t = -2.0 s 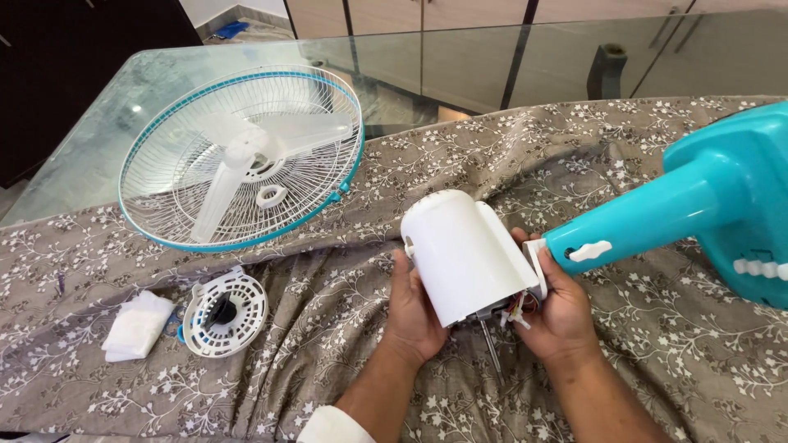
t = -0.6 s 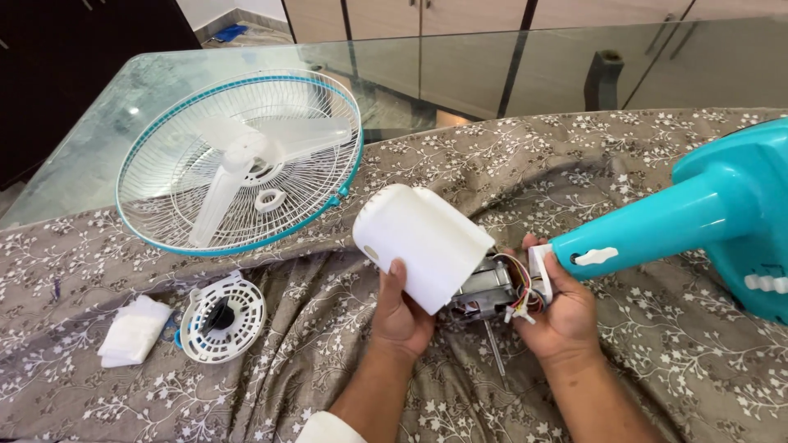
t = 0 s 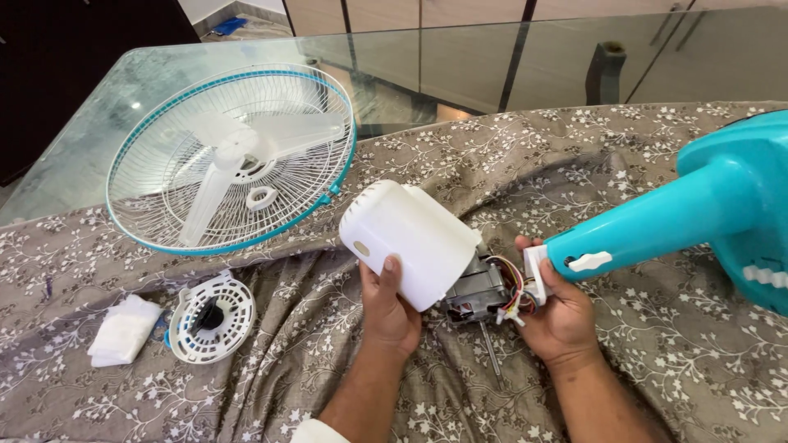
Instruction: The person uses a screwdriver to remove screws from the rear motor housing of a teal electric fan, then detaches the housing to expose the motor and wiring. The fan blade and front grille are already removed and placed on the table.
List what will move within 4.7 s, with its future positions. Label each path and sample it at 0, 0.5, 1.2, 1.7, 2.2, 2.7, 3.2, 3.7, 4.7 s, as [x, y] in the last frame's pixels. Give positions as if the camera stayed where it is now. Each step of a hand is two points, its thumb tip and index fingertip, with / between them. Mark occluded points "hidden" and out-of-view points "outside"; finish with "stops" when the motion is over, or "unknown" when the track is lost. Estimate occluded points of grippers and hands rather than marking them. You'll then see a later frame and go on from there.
white plastic motor housing: [408, 242] [411, 225] [304, 171] [221, 184] [243, 167] stops
teal fan body with motor: [655, 224] [659, 221] [645, 205] [609, 193] [606, 188] [620, 190] [618, 190] [591, 198] [584, 203]
green-handled screwdriver: hidden hidden hidden hidden hidden hidden [560, 294] [569, 279] [583, 294]
brown floral cloth: [388, 293] [388, 293] [388, 293] [388, 293] [388, 293] [388, 293] [388, 293] [388, 293] [399, 282]
left hand: [394, 258]/[379, 240] [379, 222]/[388, 221] [288, 176]/[250, 188] [211, 188]/[134, 217] [310, 245]/[287, 234] [499, 336]/[514, 348] [473, 293]/[493, 306] [398, 260]/[409, 268] [423, 301]/[372, 279]
right hand: [547, 261]/[534, 242] [554, 263]/[539, 245] [544, 256]/[530, 238] [540, 244]/[501, 234] [549, 245]/[535, 232] [591, 261]/[586, 245] [564, 299]/[568, 286] [555, 286]/[576, 266] [779, 283]/outside

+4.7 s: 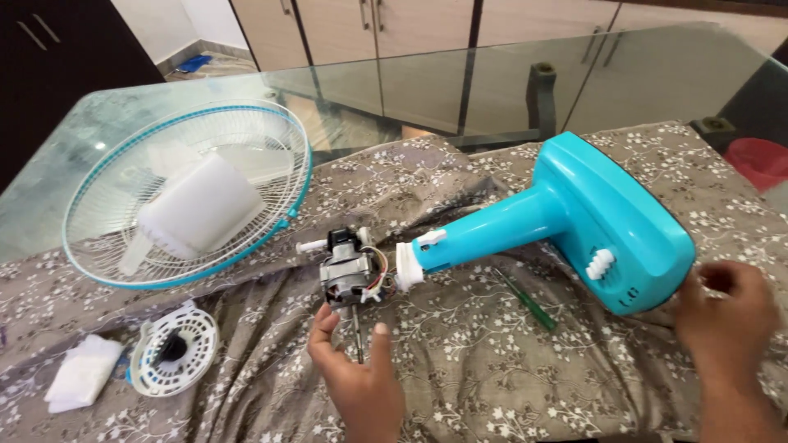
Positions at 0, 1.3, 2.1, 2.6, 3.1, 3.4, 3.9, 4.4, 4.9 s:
teal fan body with motor: [513, 224] [547, 216] [523, 229] [506, 243] [513, 232] stops
brown floral cloth: [363, 308] [393, 281] [367, 304] [367, 304] [367, 304] [367, 304] [366, 305] [364, 304] [356, 305]
left hand: [382, 325]/[332, 309] [504, 252]/[518, 194] [464, 282]/[456, 257] [370, 304]/[340, 259] [368, 299]/[317, 247] [370, 299]/[317, 250] [277, 303]/[265, 276] [258, 298]/[257, 279] [260, 299]/[254, 271]
right hand: [693, 277]/[708, 278] [640, 203]/[662, 179] [672, 206]/[675, 212] [616, 205]/[625, 205] [417, 259]/[441, 235] [429, 241]/[430, 229] [421, 263]/[426, 232] [423, 250]/[435, 232] [441, 247]/[424, 234]

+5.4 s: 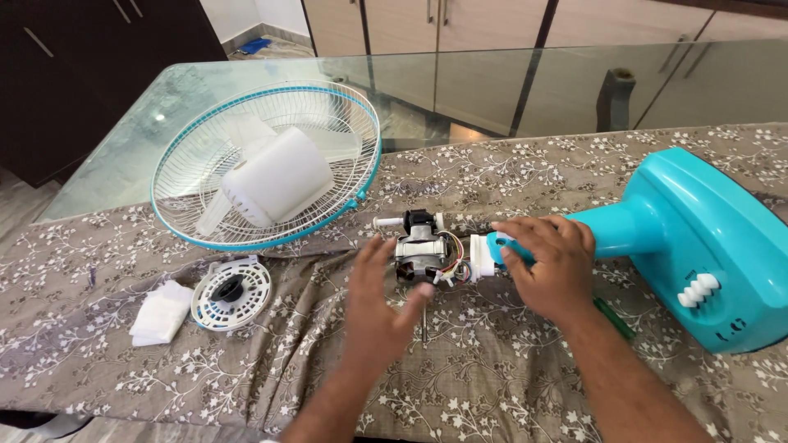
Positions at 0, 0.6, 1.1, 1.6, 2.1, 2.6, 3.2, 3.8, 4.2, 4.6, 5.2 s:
white wing knob screw: [505, 235] [503, 234] [505, 239] [510, 233] [512, 231] [510, 231] [512, 230] [515, 236] [510, 230] [512, 233] [563, 220]
left hand: [425, 287]/[389, 242] [439, 298]/[414, 246] [428, 290]/[387, 247] [423, 278]/[390, 244] stops
right hand: [502, 251]/[498, 224] [487, 242]/[498, 228] [503, 245]/[499, 234] [514, 246]/[517, 223] [539, 221]/[525, 217] [532, 231]/[518, 233] [532, 238]/[520, 240] [507, 240]/[504, 228] [535, 225]/[532, 216] [498, 239]/[503, 227] [550, 219]/[545, 217]

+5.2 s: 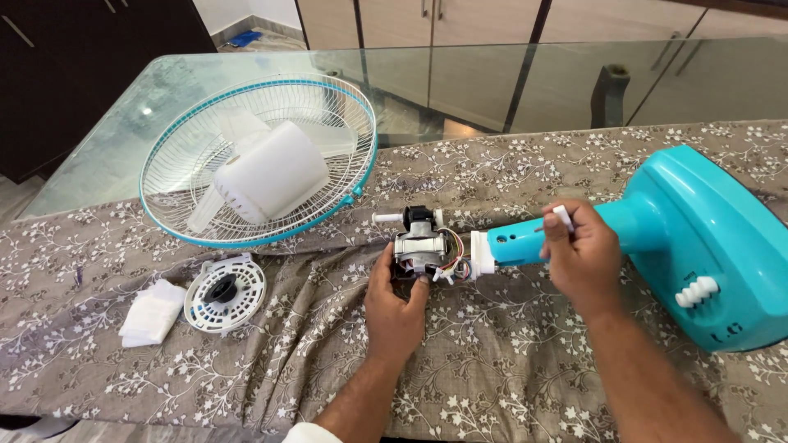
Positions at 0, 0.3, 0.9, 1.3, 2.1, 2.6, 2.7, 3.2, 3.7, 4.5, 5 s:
white wing knob screw: [561, 219] [511, 273] [473, 346] [381, 304] [323, 289] [323, 289] [323, 289] [324, 290] stops
left hand: [422, 280]/[387, 248] [419, 283]/[381, 247] [484, 358]/[479, 333] [376, 315]/[377, 300] [353, 315]/[346, 305] [361, 319]/[354, 316] [351, 311]/[345, 314] [311, 296]/[309, 292] [353, 330]/[343, 329] [375, 305]/[367, 303] [500, 301]/[494, 295]
right hand: [549, 217]/[543, 215] [505, 283]/[495, 265] [475, 352]/[473, 353] [469, 353]/[468, 338] [472, 353]/[471, 344] [470, 352]/[471, 344] [470, 353]/[470, 344] [470, 354]/[470, 345] [472, 354]/[472, 346] [599, 304]/[615, 280] [599, 305]/[603, 295]

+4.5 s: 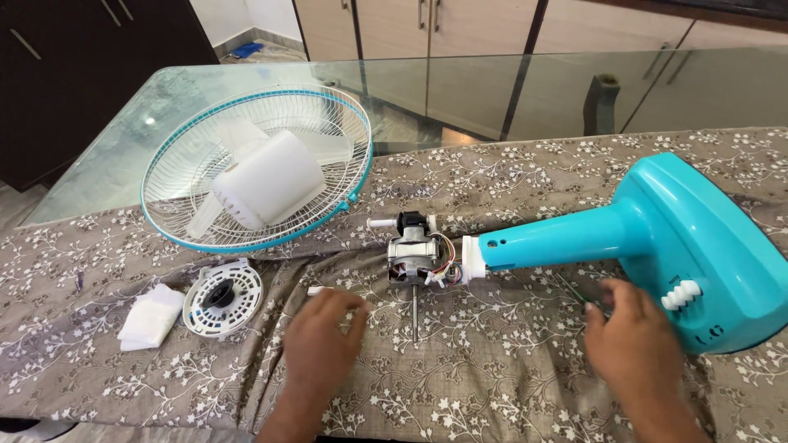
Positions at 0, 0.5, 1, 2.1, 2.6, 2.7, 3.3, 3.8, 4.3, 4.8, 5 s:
green-handled screwdriver: [584, 299] [588, 300] [574, 257] [528, 209] [515, 207] [509, 205] [508, 210] [500, 213] [501, 212] [517, 217] [516, 212]
left hand: [371, 308]/[362, 306] [493, 305]/[486, 299] [505, 281]/[506, 282] [497, 279]/[509, 269] stops
right hand: [591, 308]/[607, 285] [591, 309]/[595, 300] [563, 255]/[560, 247] [514, 195]/[545, 179] [491, 199]/[518, 182] [486, 199]/[508, 182] [491, 202]/[502, 184] [470, 218]/[503, 198] [490, 204]/[495, 193] [497, 219]/[526, 202] [507, 204]/[520, 189]

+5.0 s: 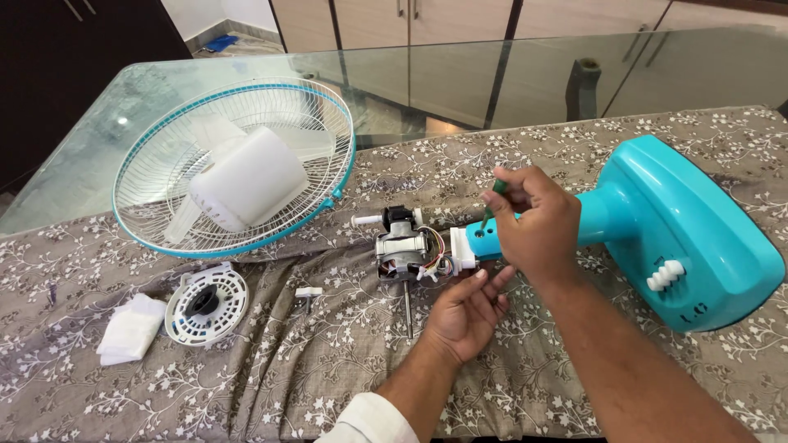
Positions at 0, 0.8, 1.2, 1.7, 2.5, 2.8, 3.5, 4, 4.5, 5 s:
right hand: [487, 192]/[500, 177] [490, 182]/[511, 173] [485, 188]/[488, 178] [496, 193]/[497, 176] [481, 199]/[494, 182] [485, 192]/[483, 179] [479, 194]/[485, 179] [494, 190]/[508, 174] [488, 199]/[496, 175] [503, 199]/[511, 174]

